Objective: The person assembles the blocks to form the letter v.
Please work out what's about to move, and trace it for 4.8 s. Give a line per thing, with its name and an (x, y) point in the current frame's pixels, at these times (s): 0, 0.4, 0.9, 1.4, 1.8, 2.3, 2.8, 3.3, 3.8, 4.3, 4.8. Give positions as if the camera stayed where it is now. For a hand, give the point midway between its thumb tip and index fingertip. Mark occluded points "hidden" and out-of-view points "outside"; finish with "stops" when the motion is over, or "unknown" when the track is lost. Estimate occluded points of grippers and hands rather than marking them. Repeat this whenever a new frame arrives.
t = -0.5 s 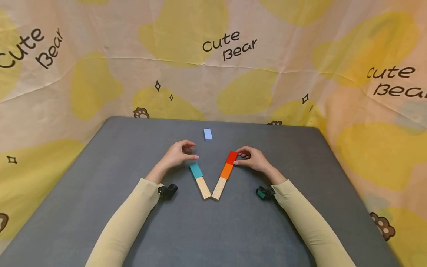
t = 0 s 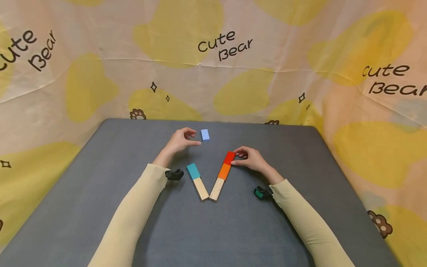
light blue block: (205, 135) (205, 135) (206, 135) (206, 135) (206, 135) (205, 135) (202, 135) (197, 136) (192, 138) (190, 144) (187, 148)
left hand: (195, 138) (196, 132) (200, 134) (201, 135) (201, 135) (201, 135) (198, 136) (193, 136) (188, 139) (186, 145) (183, 149)

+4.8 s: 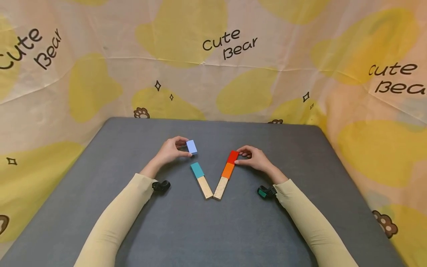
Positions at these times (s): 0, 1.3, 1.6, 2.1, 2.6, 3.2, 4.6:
light blue block: (191, 147) (191, 153) stops
left hand: (187, 148) (186, 154) stops

